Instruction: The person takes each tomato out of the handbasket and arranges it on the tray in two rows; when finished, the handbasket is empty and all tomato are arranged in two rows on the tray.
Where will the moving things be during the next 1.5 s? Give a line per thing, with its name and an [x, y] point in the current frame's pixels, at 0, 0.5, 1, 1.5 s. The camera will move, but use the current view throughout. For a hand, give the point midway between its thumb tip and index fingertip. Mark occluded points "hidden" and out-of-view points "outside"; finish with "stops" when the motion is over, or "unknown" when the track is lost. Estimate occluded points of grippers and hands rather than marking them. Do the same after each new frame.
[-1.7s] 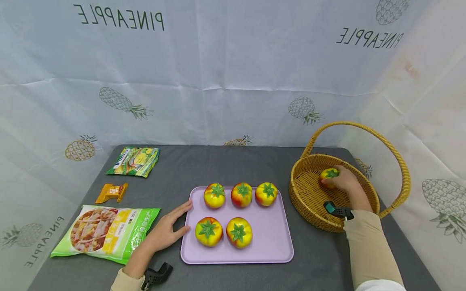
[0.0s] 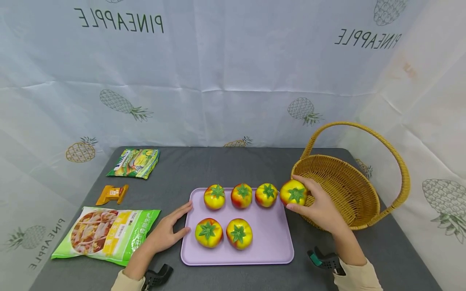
yellow-red tomato with green top: [293, 194] [274, 222] [271, 230] [271, 229]
right hand: [291, 192] [270, 223] [266, 230] [267, 229]

